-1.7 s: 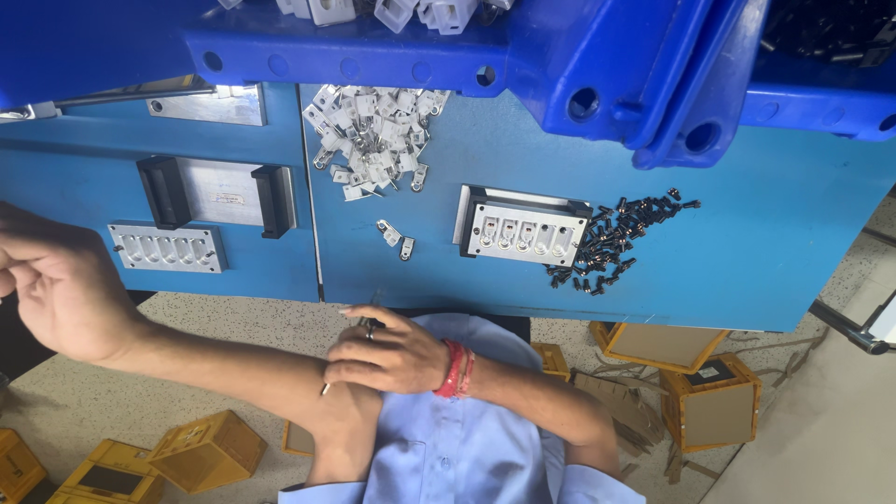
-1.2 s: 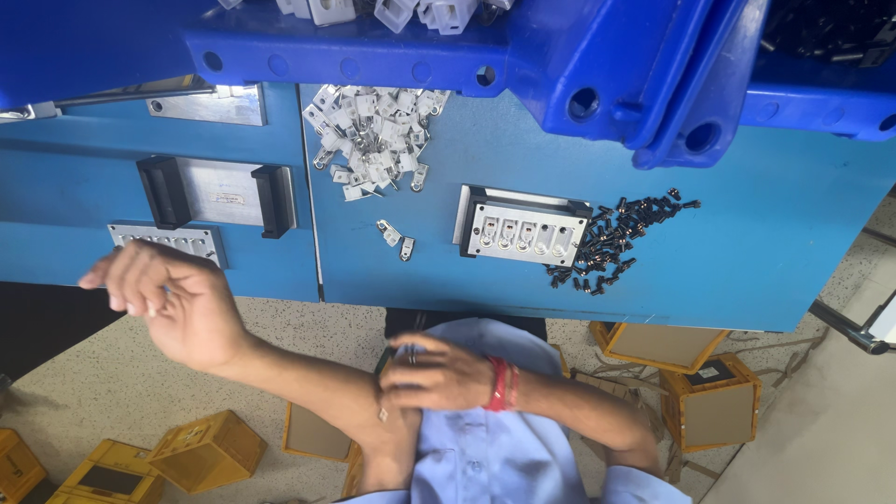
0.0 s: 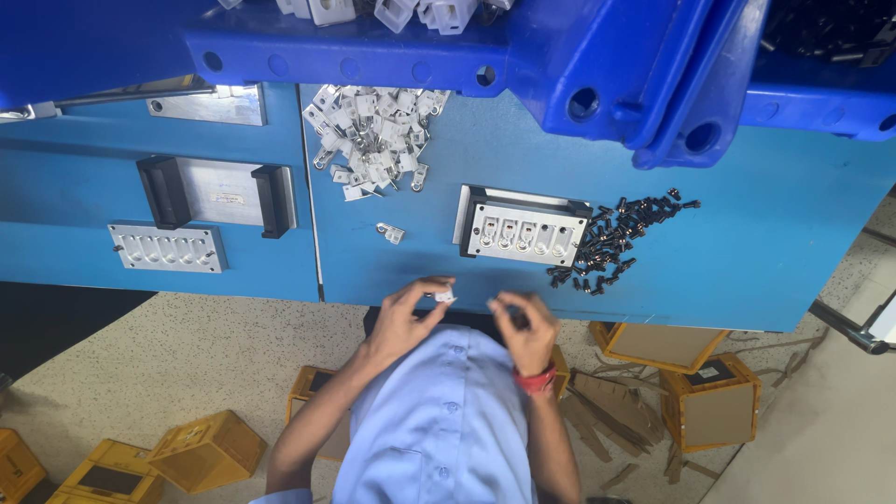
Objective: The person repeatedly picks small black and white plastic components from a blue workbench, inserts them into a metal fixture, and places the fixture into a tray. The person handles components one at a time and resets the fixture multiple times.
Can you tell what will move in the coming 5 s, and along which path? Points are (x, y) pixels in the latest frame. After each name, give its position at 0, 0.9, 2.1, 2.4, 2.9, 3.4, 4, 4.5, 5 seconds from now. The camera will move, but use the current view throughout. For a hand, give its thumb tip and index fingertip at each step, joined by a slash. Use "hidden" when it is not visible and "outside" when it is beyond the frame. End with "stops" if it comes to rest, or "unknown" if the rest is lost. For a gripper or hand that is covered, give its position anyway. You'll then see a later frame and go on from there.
white plastic component: (444, 294) (483, 312) (463, 303) (536, 271) (544, 239) stops
white plastic component: (391, 232) (391, 232) (391, 232) (391, 232) (394, 235) (441, 279) (470, 292) (463, 299) (441, 300)
thin black screwdriver: (515, 315) (512, 316) hidden hidden (588, 297) hidden hidden hidden (466, 359)
left hand: (445, 305)/(443, 289) (480, 321)/(484, 302) (468, 317)/(475, 287) (445, 295)/(425, 261) (396, 249)/(387, 224) (441, 286)/(436, 280) (472, 298)/(476, 273) (465, 308)/(472, 289) (445, 305)/(456, 288)
right hand: (494, 303)/(505, 294) (478, 322)/(491, 311) (492, 338)/(494, 323) (530, 279)/(547, 263) (563, 275)/(578, 268) (556, 274)/(570, 273) (480, 302)/(491, 290) (459, 308)/(477, 297) (459, 375)/(457, 364)

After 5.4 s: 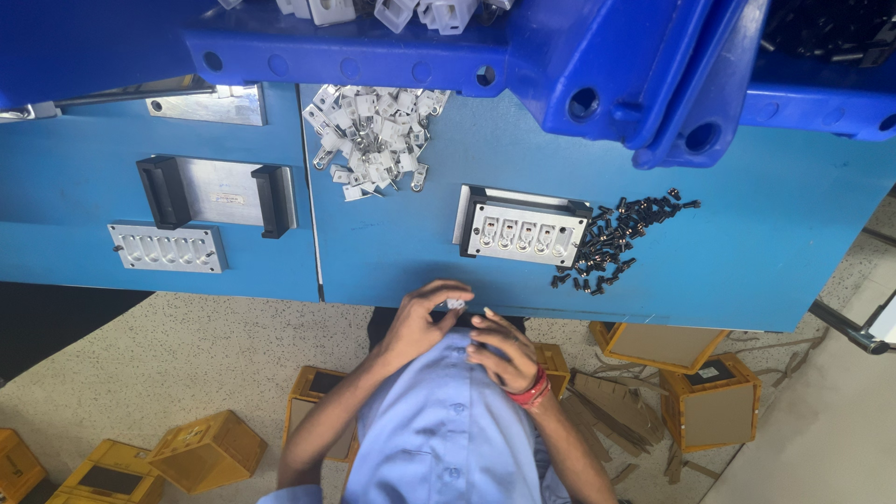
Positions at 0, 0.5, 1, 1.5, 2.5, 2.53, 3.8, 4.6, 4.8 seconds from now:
five-slot metal fixture plate: (526, 234) (526, 234) (531, 236) (210, 226) (205, 203) (205, 203) hidden hidden hidden
five-slot metal fixture plate: (167, 248) (167, 248) (167, 248) (167, 248) (216, 265) (231, 274) (530, 235) stops
white plastic component: (545, 238) (545, 238) (549, 239) (240, 225) (226, 206) (226, 206) hidden hidden hidden
white plastic component: (455, 304) (568, 255) (569, 244) (264, 223) (247, 208) (247, 208) hidden hidden hidden
thin black screwdriver: (491, 350) (586, 275) (594, 287) hidden hidden hidden (577, 291) (500, 314) (520, 315)
left hand: (457, 309)/(471, 288) (468, 279)/(470, 261) (513, 254)/(511, 241) (205, 246)/(195, 216) (263, 289)/(177, 234) (278, 300)/(208, 242) (434, 212)/(442, 197) (469, 310)/(477, 291) (478, 312)/(486, 293)
right hand: (472, 353)/(472, 343) (549, 269)/(571, 246) (560, 277)/(590, 254) (485, 284)/(493, 271) (387, 301)/(387, 286) (396, 301)/(397, 286) (556, 279)/(575, 271) (473, 308)/(485, 297) (497, 305)/(498, 295)

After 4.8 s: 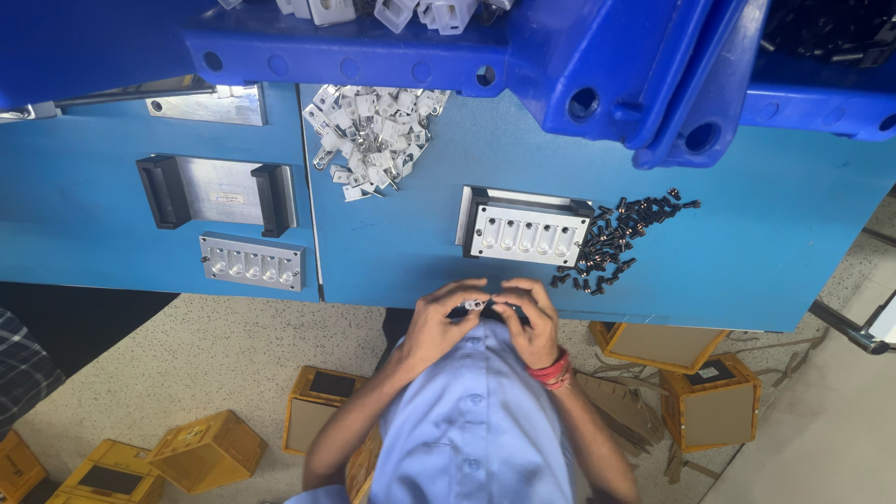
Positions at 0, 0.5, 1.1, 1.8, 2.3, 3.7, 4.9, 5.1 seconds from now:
white plastic component: (475, 304) (484, 305) (499, 325) (567, 238) stops
bunch of white plastic components: (364, 161) (364, 161) (364, 161) (391, 190) (419, 208) stops
thin black screwdriver: (519, 315) (527, 348) (515, 332) (562, 305) (597, 285) hidden (514, 328) (510, 334)
left hand: (477, 312)/(486, 293) (492, 312)/(500, 289) (489, 388)/(506, 314) (376, 194)/(370, 177) (447, 240)/(433, 216) (463, 310)/(463, 297) (467, 322)/(481, 302) (483, 315)/(491, 291)
right hand: (497, 304)/(498, 295) (521, 359)/(515, 346) (495, 333)/(507, 315) (554, 250)/(575, 226) (574, 271)/(592, 251) (502, 320)/(504, 309) (490, 323)/(490, 312) (520, 339)/(511, 328)

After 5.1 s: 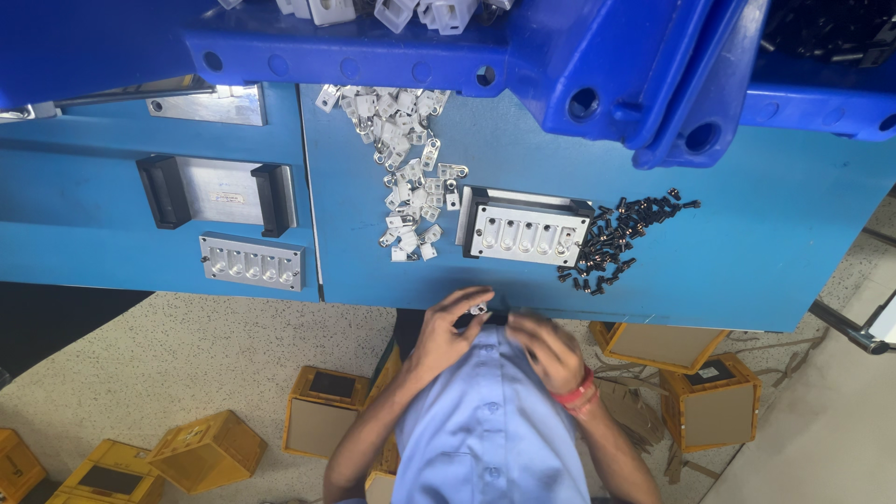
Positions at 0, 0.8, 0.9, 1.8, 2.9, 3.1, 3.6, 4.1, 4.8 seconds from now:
white plastic component: (477, 308) (468, 310) (471, 316) (551, 242) stops
white plastic component: hidden hidden hidden (411, 242) (473, 309) (473, 310) (481, 309) (476, 303) (530, 238)
thin black screwdriver: (510, 334) (495, 356) (489, 358) (566, 258) (519, 341) hidden hidden hidden hidden
left hand: (483, 315)/(491, 291) (470, 321)/(483, 302) (467, 325)/(483, 305) (447, 256)/(427, 235) (481, 319)/(487, 296) (479, 321)/(485, 295) (485, 316)/(492, 293) (476, 329)/(491, 294) (425, 265)/(435, 242)
right hand: (520, 339)/(511, 328) (489, 364)/(486, 351) (481, 365)/(479, 352) (537, 258)/(556, 231) (502, 331)/(504, 320) (478, 320)/(489, 309) (525, 356)/(518, 342) (497, 337)/(501, 320) (560, 272)/(576, 256)

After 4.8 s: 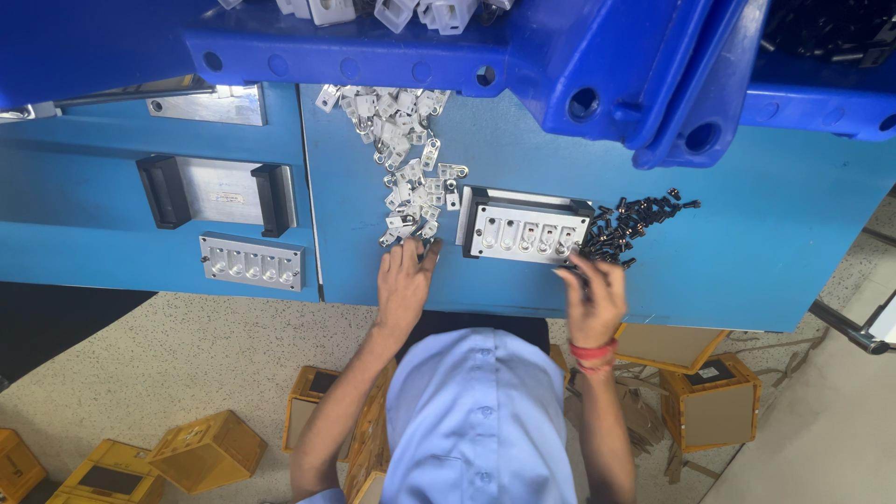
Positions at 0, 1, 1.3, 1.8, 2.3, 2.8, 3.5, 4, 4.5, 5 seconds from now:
white plastic component: (428, 249) (486, 320) (468, 313) (480, 317) (514, 263) (511, 234) stops
white plastic component: hidden hidden hidden hidden hidden (440, 260) (509, 316) (478, 316) (481, 319) (493, 230)
thin black screwdriver: hidden (512, 330) (511, 339) (510, 356) (561, 329) (608, 305) hidden hidden (510, 364) (571, 372)
left hand: (424, 264)/(434, 241) (479, 328)/(495, 311) (468, 322)/(482, 302) (486, 325)/(494, 300) (444, 270)/(434, 249) (436, 273)/(423, 264) (508, 321)/(520, 302) (481, 321)/(491, 301) (477, 330)/(498, 307) (499, 245)/(490, 212)
right hand: (559, 271)/(575, 255) (483, 331)/(499, 318) (509, 326)/(503, 316) (503, 356)/(497, 349) (500, 281)/(518, 253) (590, 284)/(598, 274) (532, 350)/(544, 331) (515, 341)/(510, 332) (495, 368)/(494, 353) (545, 355)/(550, 344)

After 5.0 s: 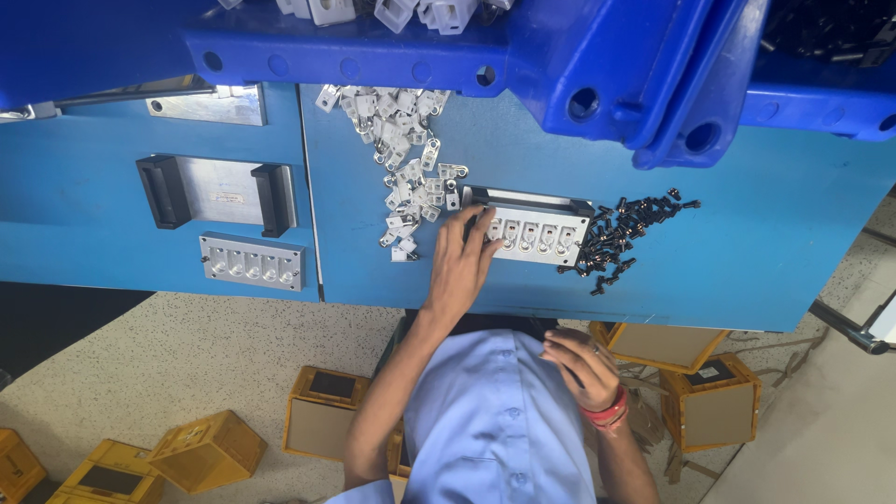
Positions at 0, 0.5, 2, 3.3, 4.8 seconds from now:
five-slot metal fixture plate: (529, 235) (529, 239) (202, 201) stops
five-slot metal fixture plate: (253, 262) (253, 262) (448, 308) (530, 235) (530, 235)
white plastic component: (564, 241) (567, 244) (243, 206) stops
white plastic component: (547, 238) (549, 242) (222, 204) stops
white plastic component: (529, 237) (531, 239) (202, 203) stops
white plastic component: (511, 234) (513, 236) (182, 201) stops
white plastic component: (493, 230) (493, 233) (163, 200) stops
white plastic component: hidden (402, 253) (402, 253) (403, 254) (450, 304)
thin black screwdriver: (571, 372) (568, 384) (583, 366) (551, 321) hidden
left hand: (499, 245)/(489, 212) (515, 263)/(515, 252) (480, 360)/(461, 278) (418, 265)/(396, 255) (458, 315)/(464, 294)
right hand: (545, 355)/(550, 344) (544, 370)/(548, 364) (565, 352)/(558, 347) (533, 307)/(544, 311) (478, 320)/(477, 310)

